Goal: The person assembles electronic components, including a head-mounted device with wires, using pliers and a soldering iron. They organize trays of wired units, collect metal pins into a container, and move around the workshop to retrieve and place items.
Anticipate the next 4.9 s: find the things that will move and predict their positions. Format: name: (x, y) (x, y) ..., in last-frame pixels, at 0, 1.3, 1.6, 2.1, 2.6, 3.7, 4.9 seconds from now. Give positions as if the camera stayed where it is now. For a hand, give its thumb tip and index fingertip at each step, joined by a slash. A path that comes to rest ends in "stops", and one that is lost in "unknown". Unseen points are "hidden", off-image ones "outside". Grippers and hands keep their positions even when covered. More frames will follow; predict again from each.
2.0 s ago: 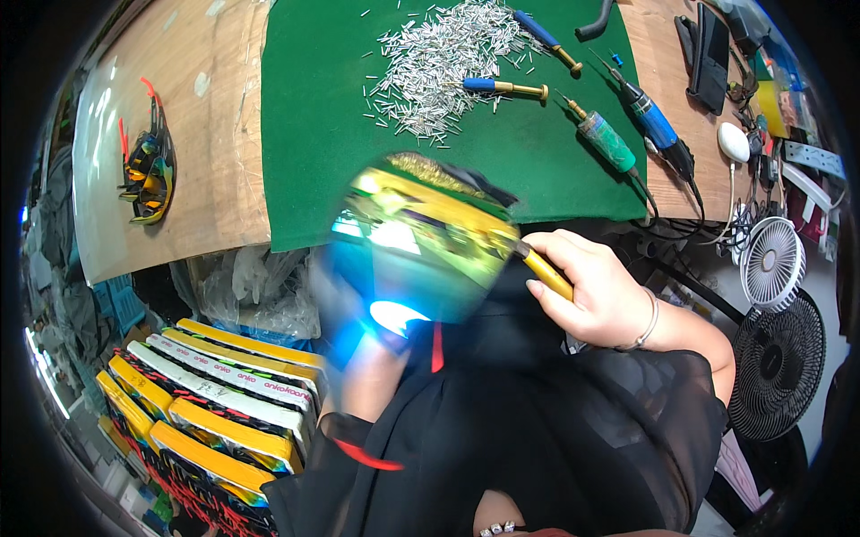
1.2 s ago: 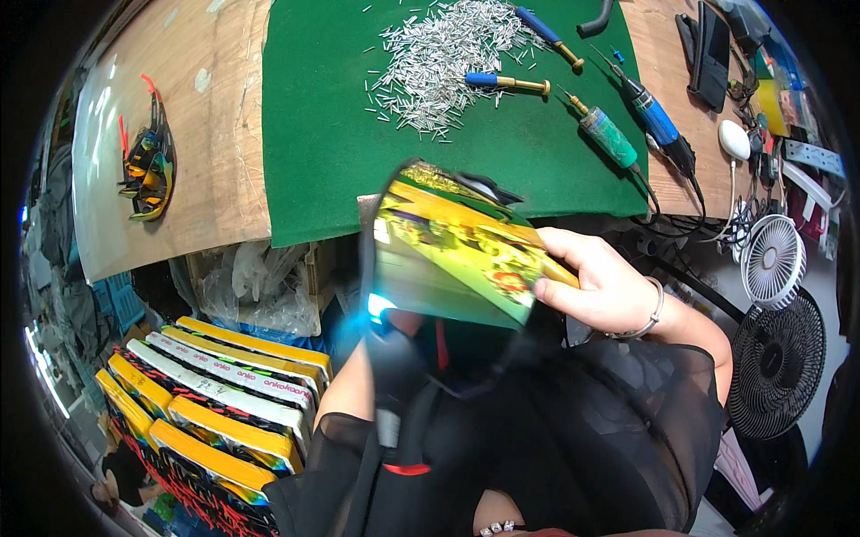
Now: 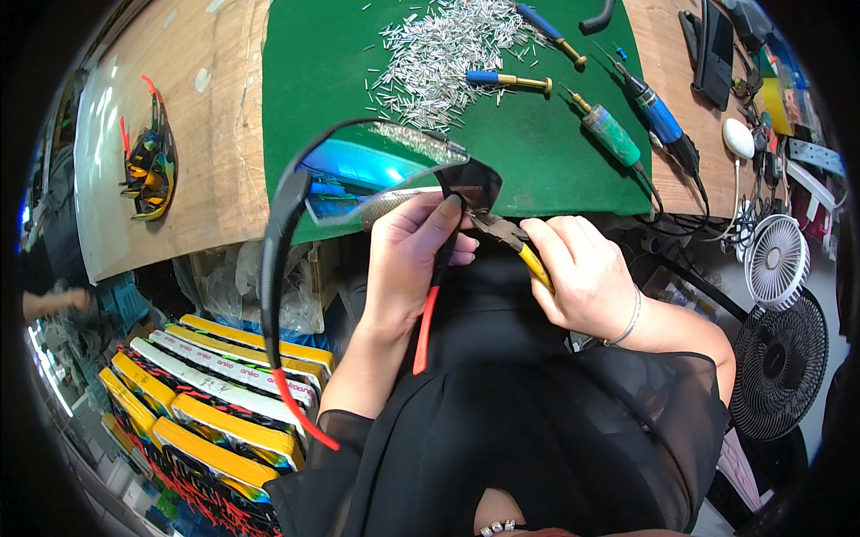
mirrored sunglasses with red tips: (376, 175) (403, 214) (442, 246) (457, 253) (269, 168) (467, 203) (505, 194)
yellow-handled pliers: (524, 251) (523, 260) (541, 268) (558, 268) (539, 263) (663, 61) (663, 61)
left hand: (450, 200)/(465, 200) (453, 210)/(459, 213) (433, 210)/(445, 206) (442, 225)/(454, 208) (337, 168)/(363, 169) (499, 207)/(513, 228) (502, 220)/(517, 238)
right hand: (537, 265)/(533, 227) (531, 276)/(524, 238) (536, 280)/(528, 236) (533, 284)/(517, 261) (559, 289)/(549, 249) (605, 208)/(601, 113) (547, 191)/(537, 169)

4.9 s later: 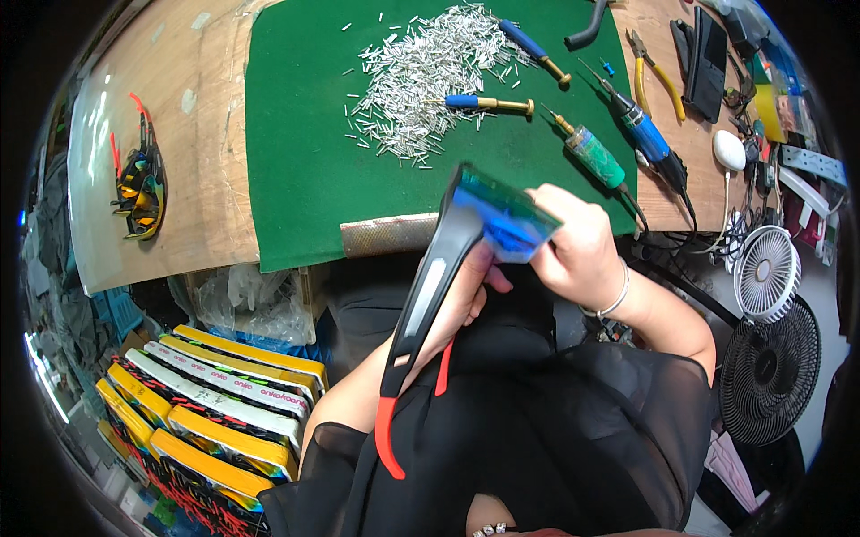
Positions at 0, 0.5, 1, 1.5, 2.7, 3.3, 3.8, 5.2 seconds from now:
mirrored sunglasses with red tips: (484, 222) (384, 250) (410, 252) (440, 246) (423, 190) (429, 188) (439, 184) (375, 158)
green electric screwdriver: (594, 156) (581, 150) (507, 176) (542, 189) (546, 276) (543, 276) (540, 267) (579, 148)
left hand: (482, 246)/(498, 262) (455, 256)/(471, 270) (468, 264)/(485, 278) (474, 252)/(493, 266) (477, 239)/(494, 257) (477, 240)/(500, 255) (477, 239)/(498, 258) (455, 242)/(476, 234)
right hand: (525, 220)/(514, 199) (568, 156)/(578, 125) (497, 181)/(494, 131) (533, 195)/(519, 155) (546, 286)/(511, 260) (540, 282)/(513, 255) (536, 273)/(514, 247) (570, 143)/(569, 104)

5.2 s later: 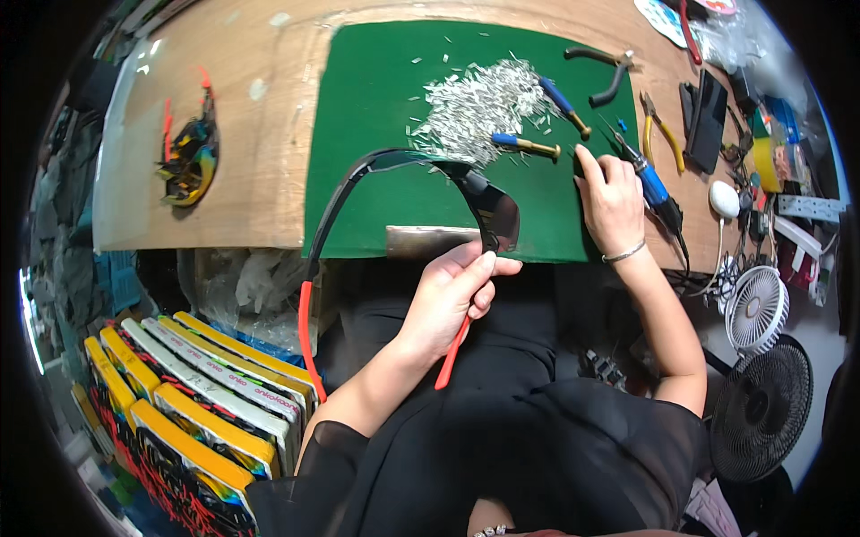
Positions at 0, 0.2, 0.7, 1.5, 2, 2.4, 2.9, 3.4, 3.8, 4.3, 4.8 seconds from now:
mirrored sunglasses with red tips: (430, 172) (444, 196) (433, 160) (258, 168) (266, 151) (183, 215) (192, 280) (211, 132) (212, 142) (217, 129) (229, 127)
left hand: (487, 249)/(503, 248) (478, 274)/(490, 253) (441, 282)/(450, 260) (197, 153)/(194, 159) (261, 163)/(192, 135) (165, 248)/(129, 229) (159, 308)/(146, 286) (175, 317)/(171, 309) (136, 234)/(133, 224) (180, 230)/(178, 221) (195, 315)/(194, 308)
right hand: (584, 183)/(586, 150) (523, 262)/(524, 205) (442, 234)/(444, 239) (394, 94)/(382, 129) (235, 118)/(249, 151) (133, 200)/(149, 206) (162, 208)/(189, 216) (214, 87)/(215, 95) (211, 83)/(236, 85) (203, 95)/(214, 91) (207, 127)/(238, 106)

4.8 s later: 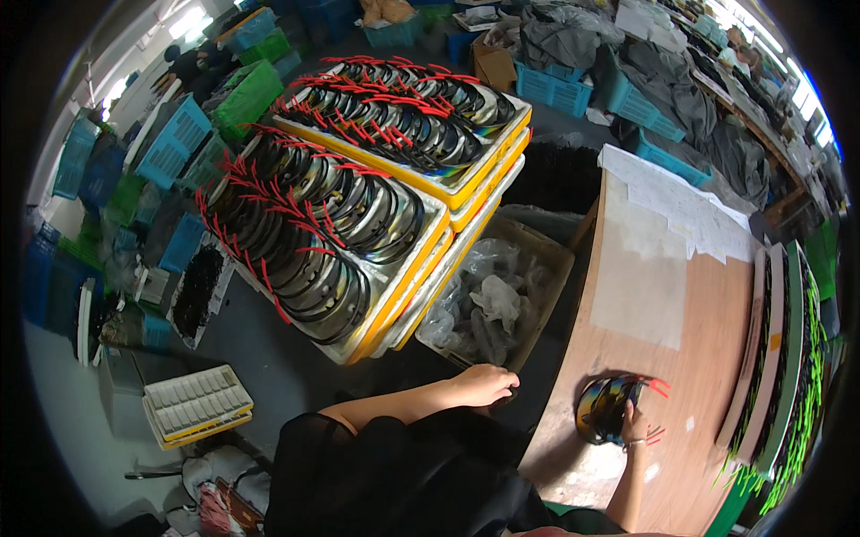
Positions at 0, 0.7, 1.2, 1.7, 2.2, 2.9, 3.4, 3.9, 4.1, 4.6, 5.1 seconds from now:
foam tray of green-tipped sunglasses: (801, 362) (801, 362) (797, 382) (796, 385) (778, 390) (765, 268) (413, 120) (365, 173) (365, 173) (375, 187) (343, 171)
left hand: (510, 393)/(515, 384) (616, 339)/(619, 336) (699, 363)/(699, 361) (755, 338)/(745, 338) (791, 340)/(783, 348) (757, 196)/(749, 213) (320, 147)/(352, 155) (323, 230)/(344, 234) (331, 240)/(346, 242) (184, 247)/(193, 244) (197, 253)/(214, 251)
right hand: (628, 402)/(627, 415) (729, 478)/(721, 473) (766, 466)/(760, 462) (778, 454)/(771, 455) (736, 481)/(735, 481) (734, 441)/(745, 429) (633, 256)/(616, 245) (571, 217)/(553, 208) (579, 228)/(551, 219) (574, 249)/(554, 232) (578, 246)/(568, 229)

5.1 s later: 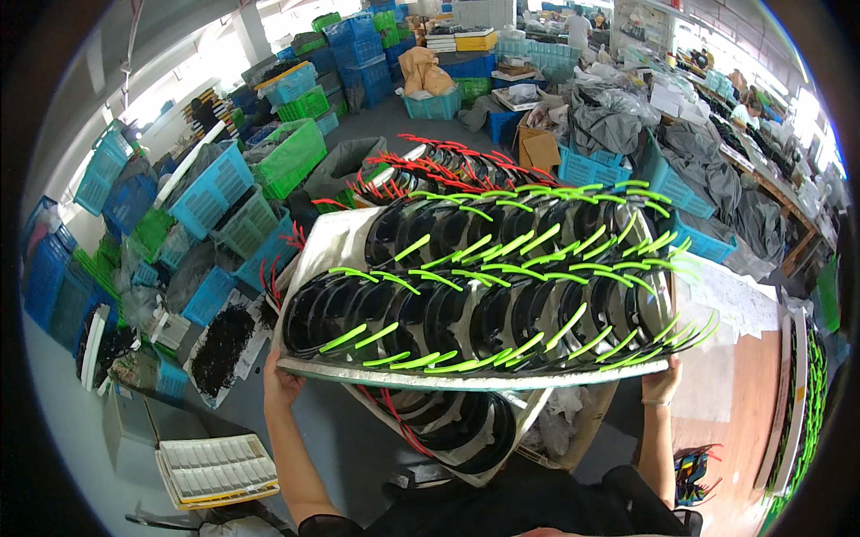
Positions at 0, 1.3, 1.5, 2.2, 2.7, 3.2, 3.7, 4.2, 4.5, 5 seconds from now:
mirrored sunglasses with red tips: (695, 473) (695, 473) (695, 473) (695, 473) (690, 470) (765, 381) (614, 406) (328, 277) (288, 258) (634, 325)
mirrored sunglasses with red tips: (658, 478) (658, 478) (658, 478) (658, 478) (669, 469) (745, 380) (616, 408) (328, 283) (288, 264) (599, 312)
foam tray of green-tipped sunglasses: (481, 289) (376, 208) stops
left hand: (273, 347)/(290, 345) (328, 297)/(329, 299) (375, 276)/(358, 276) (639, 295)/(641, 262) (654, 370)/(668, 347) (691, 412)/(714, 382) (586, 408)/(618, 386) (327, 287)/(334, 283) (286, 272)/(291, 268) (627, 316)/(632, 297)
right hand: (676, 356)/(665, 340) (633, 316)/(627, 311) (720, 388)/(716, 387) (679, 496)/(699, 488) (682, 482)/(685, 480) (760, 397)/(758, 396) (626, 381)/(614, 385) (625, 337)/(609, 343) (643, 363)/(632, 366) (632, 389)/(609, 375)

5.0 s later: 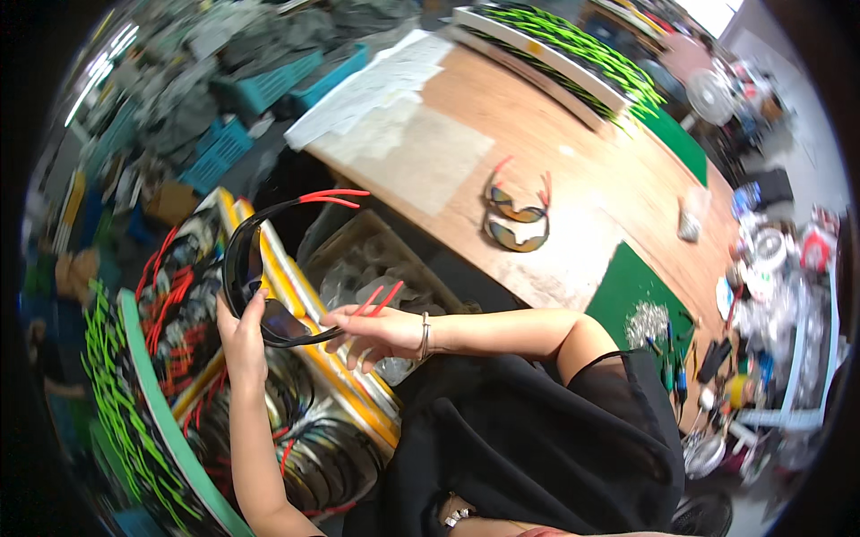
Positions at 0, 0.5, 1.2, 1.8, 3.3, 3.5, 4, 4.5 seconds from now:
mirrored sunglasses with red tips: (266, 295) (380, 229) (168, 536) (180, 521) hidden hidden (175, 520) (175, 520)
mirrored sunglasses with red tips: (258, 306) (377, 240) outside (186, 528) hidden hidden (183, 528) (183, 528)
nested bunch of red-tipped sunglasses: (516, 224) (516, 224) (516, 224) (516, 224) (485, 231) (450, 274) outside outside
left hand: (259, 292)/(247, 271) (391, 227)/(369, 203) outside (190, 534)/outside (442, 278)/(439, 231) (428, 297)/(429, 257) outside outside
right hand: (340, 318)/(324, 324) (442, 246)/(433, 264) (331, 384)/(334, 389) (373, 343)/(378, 343) (497, 255)/(493, 241) (452, 269)/(435, 270) (276, 341)/(282, 350) (370, 302)/(374, 308)

